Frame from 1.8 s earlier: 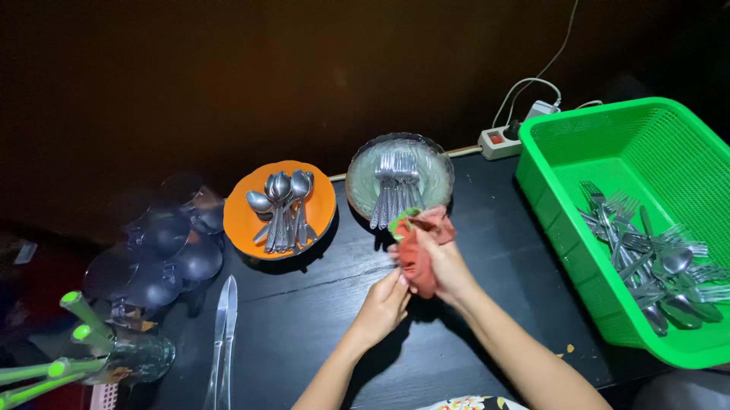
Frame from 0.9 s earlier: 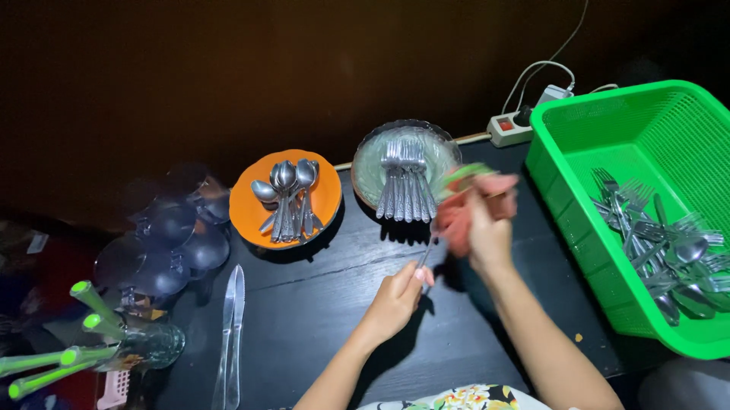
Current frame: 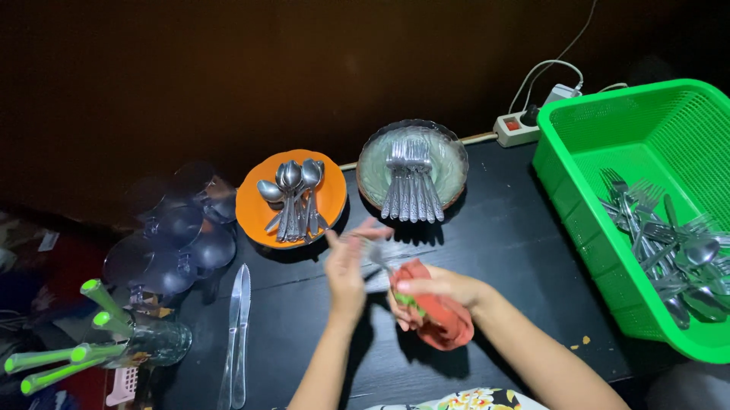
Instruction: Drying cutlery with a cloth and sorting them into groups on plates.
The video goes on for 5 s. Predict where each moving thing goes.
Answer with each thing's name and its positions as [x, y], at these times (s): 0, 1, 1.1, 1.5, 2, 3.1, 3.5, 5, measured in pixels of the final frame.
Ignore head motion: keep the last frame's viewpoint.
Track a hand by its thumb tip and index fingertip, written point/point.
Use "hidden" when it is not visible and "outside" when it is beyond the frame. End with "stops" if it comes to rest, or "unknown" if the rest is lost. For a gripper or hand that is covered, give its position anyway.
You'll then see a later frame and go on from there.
red cloth with green trim: [437, 310] [690, 344] outside [716, 221] outside [434, 221] [439, 214] [458, 286]
metal fork: [382, 262] [421, 174] [424, 179] hidden hidden hidden hidden hidden
metal fork: hidden hidden hidden hidden [709, 152] [428, 242] [430, 240] [407, 221]
left hand: [359, 238]/[384, 237] [419, 121]/[418, 115] [420, 129]/[411, 110] [410, 212]/[404, 189] [411, 251]/[412, 233] [409, 256]/[413, 273] [415, 258]/[416, 276] [370, 166]/[388, 169]
right hand: [395, 288]/[397, 299] [673, 314]/[657, 306] outside [677, 189]/[678, 171] [726, 207]/[725, 158] [423, 207]/[419, 200] [431, 202]/[431, 191] [424, 261]/[429, 272]

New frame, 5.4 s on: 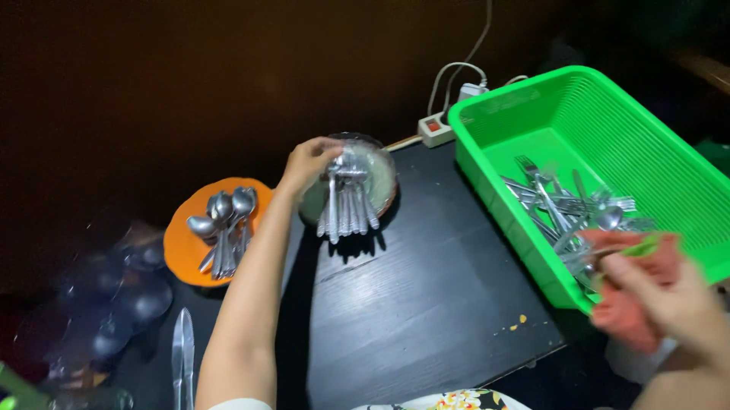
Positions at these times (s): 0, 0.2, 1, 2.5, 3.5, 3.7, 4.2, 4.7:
red cloth with green trim: [631, 285] [712, 248] [577, 206] [377, 248] [367, 235] [354, 245] [359, 244] [382, 235]
metal spoon: [603, 223] [603, 223] [532, 185] [347, 264] [358, 269] [355, 273] [356, 272] [369, 273]
left hand: [339, 147]/[341, 144] [338, 157]/[331, 142] [276, 271]/[283, 260] [343, 281]/[342, 268] [353, 281]/[357, 302] [352, 283]/[358, 302] [355, 281]/[359, 302] [362, 285]/[366, 307]
right hand: [610, 263]/[594, 241] [682, 216]/[663, 195] [545, 202]/[566, 194] [373, 251]/[369, 228] [356, 231]/[357, 210] [349, 231]/[355, 215] [347, 229]/[343, 209] [362, 222]/[365, 203]

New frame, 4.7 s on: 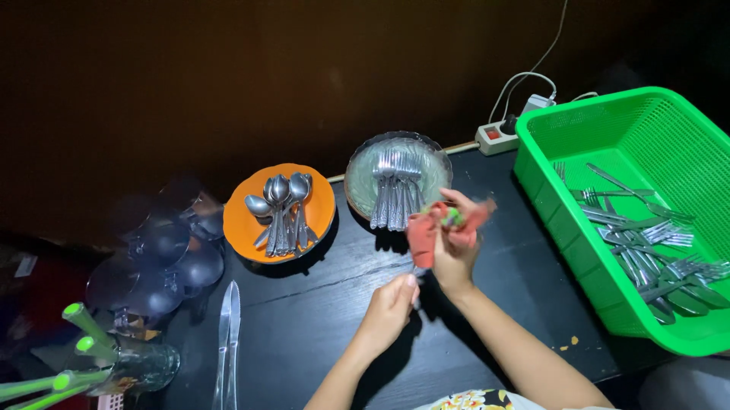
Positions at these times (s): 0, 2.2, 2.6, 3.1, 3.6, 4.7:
red cloth with green trim: [439, 231] hidden [721, 242] [657, 262] [672, 190] [654, 210]
metal spoon: [419, 266] [285, 195] [290, 192] stops
left hand: [407, 279]/[407, 301] [278, 182]/[266, 170] [320, 216]/[322, 205] [316, 233]/[322, 224] [323, 233]/[327, 224] [342, 235]/[350, 225]

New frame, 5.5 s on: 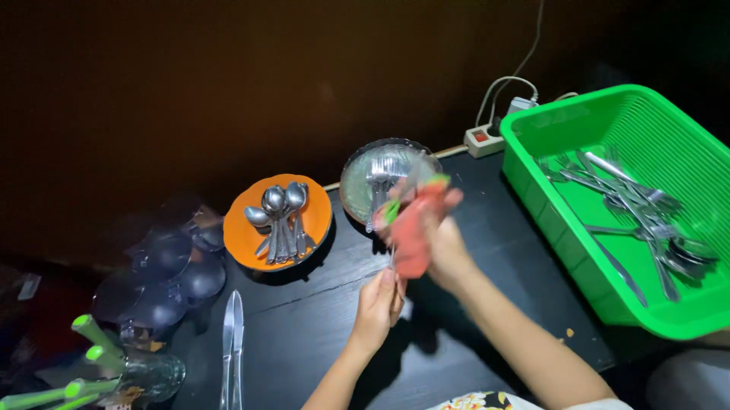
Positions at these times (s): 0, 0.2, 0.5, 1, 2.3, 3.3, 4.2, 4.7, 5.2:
red cloth with green trim: [414, 228] [415, 224] [400, 256] [411, 253] [386, 266] [383, 299] [706, 230] [639, 192] [651, 202]
metal table knife: [405, 222] [409, 233] [406, 225] [417, 230] [385, 219] [320, 257] [229, 342] [223, 343] [223, 343]
left hand: [389, 276]/[400, 293] [393, 278]/[397, 302] [389, 277]/[393, 297] [400, 287]/[402, 309] [379, 277]/[394, 283] [335, 255]/[358, 257] [222, 339]/[208, 332] [247, 316]/[239, 304] [389, 279]/[391, 267]
right hand: [413, 215]/[402, 210] [413, 203]/[400, 207] [409, 223]/[394, 228] [411, 231]/[398, 233] [381, 246]/[374, 246] [361, 282]/[362, 275] [678, 220]/[670, 206] [616, 192]/[639, 187] [620, 195]/[626, 180]

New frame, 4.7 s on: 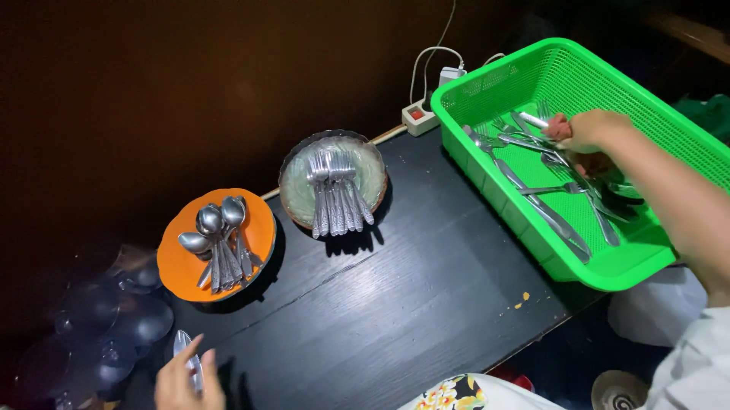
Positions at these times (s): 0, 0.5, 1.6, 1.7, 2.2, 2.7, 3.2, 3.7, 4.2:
red cloth with green trim: [576, 146] [585, 156] [345, 254] [361, 237] [363, 233] [397, 203] [361, 289] [363, 320] [413, 293]
metal fork: hidden [572, 176] [349, 269] [361, 268] [365, 266] [344, 235] [326, 267] [305, 290] [323, 227]
left hand: [211, 352]/[199, 341] [345, 287]/[346, 273] [347, 279]/[358, 294] [351, 280]/[363, 301] [358, 282]/[364, 300] [341, 273]/[354, 294] [321, 279]/[320, 251] [270, 282]/[298, 271] [263, 189]/[288, 183]
right hand: [556, 150]/[576, 141] [557, 155]/[561, 138] [347, 225]/[331, 224] [357, 219]/[350, 217] [357, 217]/[344, 222] [392, 186]/[372, 177] [340, 271]/[337, 268] [323, 305]/[322, 308] [375, 270]/[365, 266]

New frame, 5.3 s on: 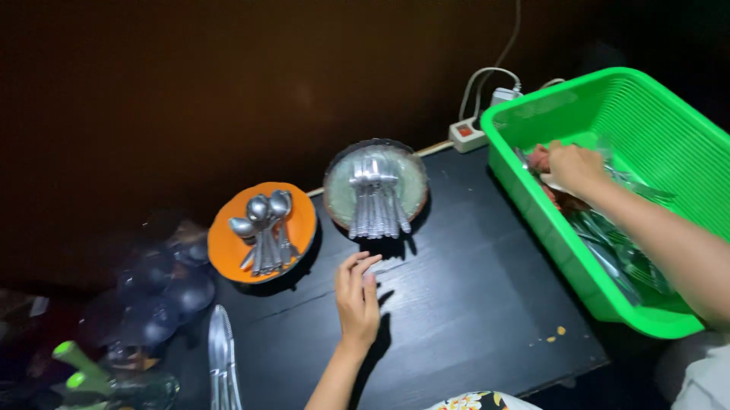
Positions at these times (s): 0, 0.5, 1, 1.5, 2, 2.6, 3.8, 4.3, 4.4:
red cloth with green trim: [544, 171] [608, 132] [391, 199] [383, 248] [368, 276] [399, 240] [404, 324] [683, 222] [681, 205]
metal fork: hidden [555, 134] [348, 240] [379, 263] [375, 261] [399, 261] [384, 260] [378, 190] [381, 183]
left hand: [369, 273]/[374, 259] [378, 276]/[384, 261] [346, 266]/[364, 279] [384, 290]/[393, 280] [381, 287]/[387, 280] [394, 295]/[397, 307] [362, 236]/[382, 238] [373, 126]/[378, 121] [385, 134]/[387, 126]
right hand: [537, 175]/[557, 158] [583, 141]/[608, 113] [386, 186]/[368, 180] [389, 221]/[377, 229] [371, 235]/[361, 244] [393, 213]/[386, 214] [378, 283]/[376, 291] [667, 184]/[666, 166] [665, 186]/[663, 168]

